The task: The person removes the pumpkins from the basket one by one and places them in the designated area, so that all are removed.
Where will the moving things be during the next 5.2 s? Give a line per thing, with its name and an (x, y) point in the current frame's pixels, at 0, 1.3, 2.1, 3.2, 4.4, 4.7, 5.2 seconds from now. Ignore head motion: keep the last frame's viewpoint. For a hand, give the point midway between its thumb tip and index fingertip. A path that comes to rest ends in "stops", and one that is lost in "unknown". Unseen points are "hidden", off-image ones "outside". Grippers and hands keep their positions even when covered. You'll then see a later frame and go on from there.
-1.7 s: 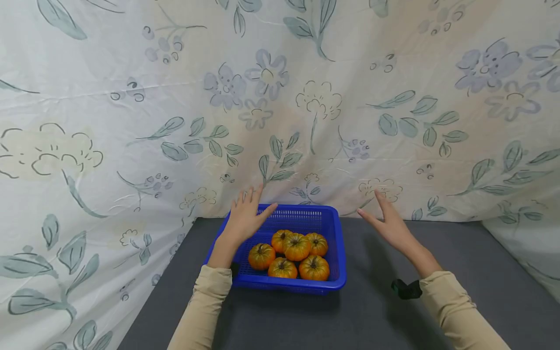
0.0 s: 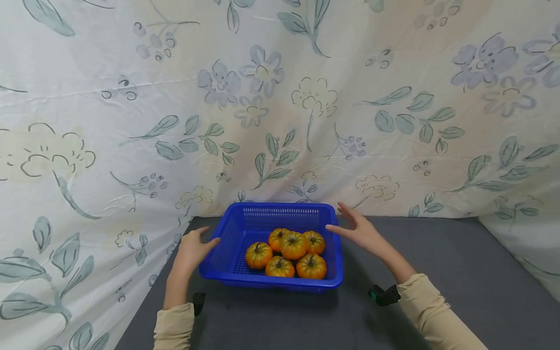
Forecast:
left hand: (214, 235) (208, 247) stops
right hand: (336, 214) (314, 225) (304, 227) (298, 233) (296, 243) stops

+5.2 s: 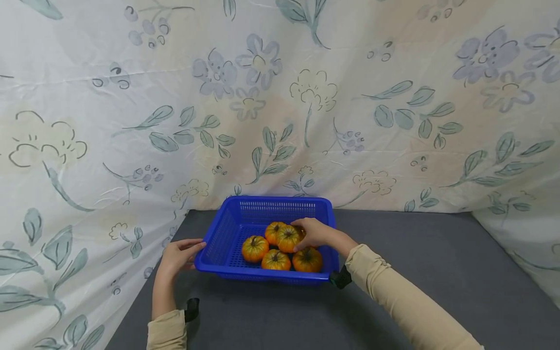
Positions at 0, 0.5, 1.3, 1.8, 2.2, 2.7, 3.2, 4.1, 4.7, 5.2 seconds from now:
small orange pumpkin: (290, 239) (290, 239) (289, 239) (291, 237) (294, 234) (298, 231) (301, 224) (312, 215) (324, 210) (338, 209)
right hand: (293, 237) (292, 237) (291, 238) (294, 235) (298, 233) (302, 229) (305, 223) (317, 214) (330, 208) (343, 208)

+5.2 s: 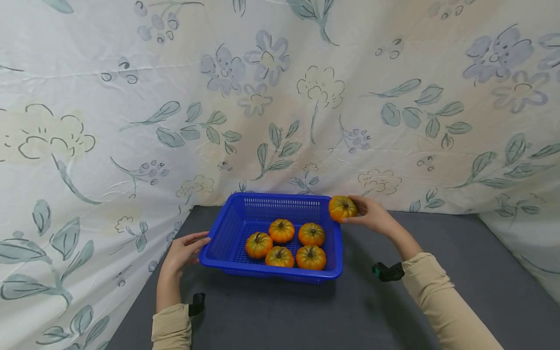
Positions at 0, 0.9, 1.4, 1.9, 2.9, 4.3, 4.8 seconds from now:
small orange pumpkin: (342, 209) (356, 219) (359, 230) stops
right hand: (347, 208) (360, 219) (364, 229) (366, 232) (365, 226) (336, 202) (323, 204)

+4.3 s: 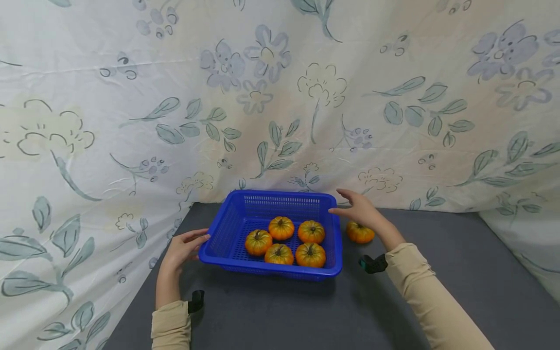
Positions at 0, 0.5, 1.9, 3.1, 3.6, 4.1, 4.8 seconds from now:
right hand: (336, 200) (323, 202) (306, 216) (310, 226) (310, 227) (308, 231) (307, 233)

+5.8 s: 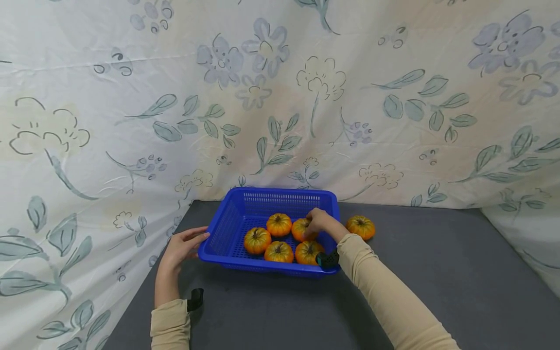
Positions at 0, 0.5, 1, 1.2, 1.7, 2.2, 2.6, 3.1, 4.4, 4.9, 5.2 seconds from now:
small orange pumpkin: (304, 229) (304, 227) (303, 222) (303, 220) (306, 216) (310, 211) (316, 208) (326, 203) (368, 207) (381, 215) (387, 220)
right hand: (306, 228) (306, 224) (306, 219) (305, 218) (309, 213) (314, 208) (319, 205) (331, 200) (374, 205) (388, 212) (395, 219)

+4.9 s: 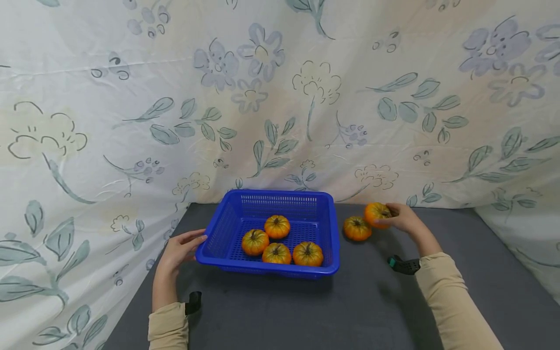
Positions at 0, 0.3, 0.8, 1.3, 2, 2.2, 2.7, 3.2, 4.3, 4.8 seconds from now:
small orange pumpkin: (377, 215) (383, 221) (387, 228) stops
right hand: (384, 213) (390, 219) (395, 225) (394, 226) (394, 219) (391, 216) (378, 205) (359, 201) (322, 204) (310, 208)

